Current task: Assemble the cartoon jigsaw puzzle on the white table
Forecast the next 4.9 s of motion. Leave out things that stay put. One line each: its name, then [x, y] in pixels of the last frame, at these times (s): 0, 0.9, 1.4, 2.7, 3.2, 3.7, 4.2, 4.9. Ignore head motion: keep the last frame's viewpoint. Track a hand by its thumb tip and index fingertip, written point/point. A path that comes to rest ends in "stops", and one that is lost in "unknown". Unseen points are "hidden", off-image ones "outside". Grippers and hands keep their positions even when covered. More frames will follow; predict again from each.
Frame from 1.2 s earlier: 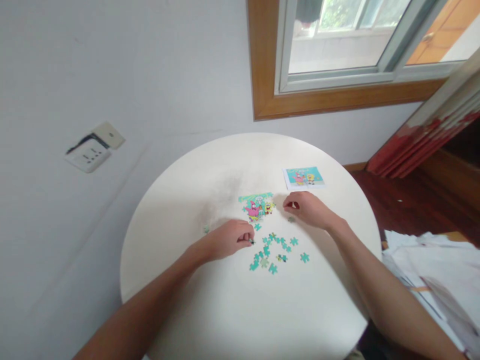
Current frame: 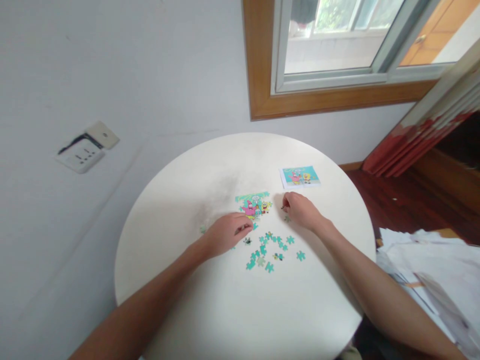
puzzle piece with black cartoon feet: [284, 207] [267, 215] stops
teal puzzle piece with dark marking: [247, 241] [247, 241] [247, 241] [249, 241] [249, 241] [251, 217] [252, 218] [258, 215]
left hand: [252, 229]/[251, 234] [257, 225]/[264, 213] [256, 225]/[264, 213] [248, 246]/[249, 243] [248, 242]/[247, 243] [252, 219]/[253, 219] [253, 221]/[251, 221] [250, 224]/[259, 222]
right hand: [288, 209]/[285, 208] [271, 211]/[268, 215] [274, 213]/[266, 218] [279, 202]/[272, 203] [278, 203]/[271, 204] [268, 209]/[264, 210] [257, 226]/[253, 227] [264, 219]/[265, 225]

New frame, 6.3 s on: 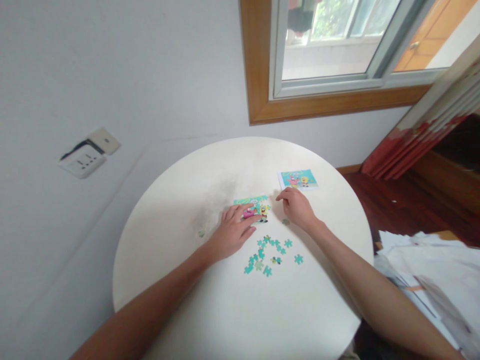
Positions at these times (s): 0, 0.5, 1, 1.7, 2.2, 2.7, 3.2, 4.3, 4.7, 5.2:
left hand: [253, 228]/[263, 218] [240, 211]/[246, 205] [238, 210]/[243, 206] [232, 209]/[239, 207] [233, 210]/[238, 208] [233, 210]/[239, 208] [230, 207]/[236, 206] [235, 210]/[241, 211] stops
right hand: [287, 200]/[276, 202] [282, 200]/[275, 199] [289, 196]/[282, 193] [293, 197]/[285, 195] [291, 200]/[285, 202] [290, 204]/[284, 205] [293, 198]/[288, 200] [311, 225]/[306, 233] [306, 214]/[296, 208] [295, 239]/[288, 235]

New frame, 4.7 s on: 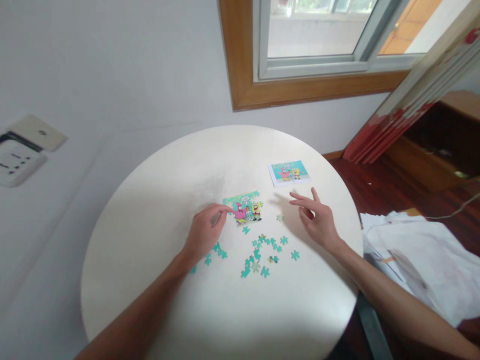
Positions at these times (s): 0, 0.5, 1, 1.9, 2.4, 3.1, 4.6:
teal puzzle piece: [283, 240] [283, 240] [282, 236] [256, 196] stops
left hand: [226, 212]/[232, 213] [229, 214]/[235, 215] [232, 216]/[239, 215] [241, 227]/[247, 214] [241, 227]/[247, 214] [239, 225]/[246, 213] [234, 219]/[241, 213]
right hand: [301, 211]/[291, 206] [291, 236]/[283, 233] [290, 235]/[287, 237] [254, 198]/[255, 200] [263, 192]/[257, 193] [273, 187]/[262, 190] [267, 194]/[255, 198]

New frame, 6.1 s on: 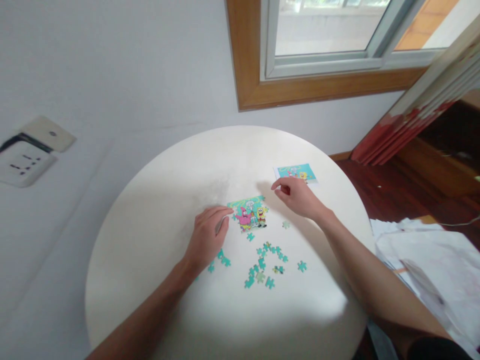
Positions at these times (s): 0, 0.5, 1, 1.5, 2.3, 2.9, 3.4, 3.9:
teal puzzle piece with yellowish tip: [268, 246] [268, 246] [267, 245] [277, 220] [274, 227] stops
yellow, black and teal puzzle piece: [278, 269] [278, 269] [278, 269] [278, 269] [278, 269] [278, 269] [279, 270] [273, 216]
right hand: [280, 193]/[273, 193] [273, 249]/[270, 250] [274, 248]/[270, 250] [280, 220]/[279, 221] [281, 234]/[277, 238] [284, 272]/[282, 271] [285, 268]/[279, 274] [273, 214]/[271, 215]

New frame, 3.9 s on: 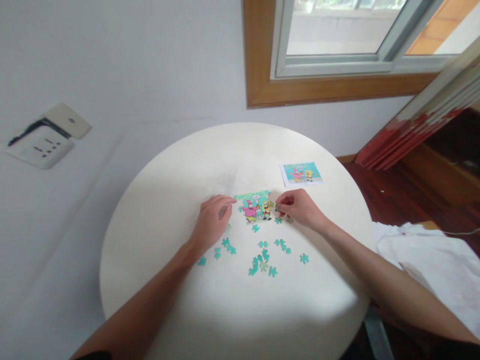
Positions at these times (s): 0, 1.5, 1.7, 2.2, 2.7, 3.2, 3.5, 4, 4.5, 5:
left hand: [230, 205]/[237, 205] [232, 206]/[239, 206] [232, 206]/[239, 206] [233, 207]/[240, 207] [244, 215]/[254, 211] [239, 212]/[247, 210] stops
right hand: [278, 207]/[276, 208] [284, 209]/[272, 210] [287, 202]/[277, 202] [290, 199]/[280, 200] [286, 203]/[281, 203] [292, 198]/[285, 195] [293, 198]/[286, 197] [288, 202]/[280, 203] [286, 206]/[274, 208] [283, 222]/[279, 221]

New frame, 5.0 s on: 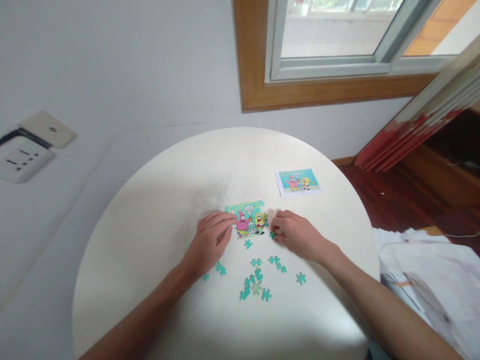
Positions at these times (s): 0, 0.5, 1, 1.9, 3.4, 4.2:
teal puzzle piece with yellowish tip: [273, 234] [272, 232] [270, 220] stops
left hand: [230, 228]/[240, 225] [230, 227]/[239, 225] [231, 228]/[240, 226] [231, 227]/[241, 225] [215, 216]/[222, 211] [220, 219]/[226, 218]
right hand: [279, 236]/[275, 235] [279, 232]/[273, 233] [275, 218]/[268, 221] [276, 221]/[272, 224] [288, 206]/[278, 206] [278, 257]/[273, 259]

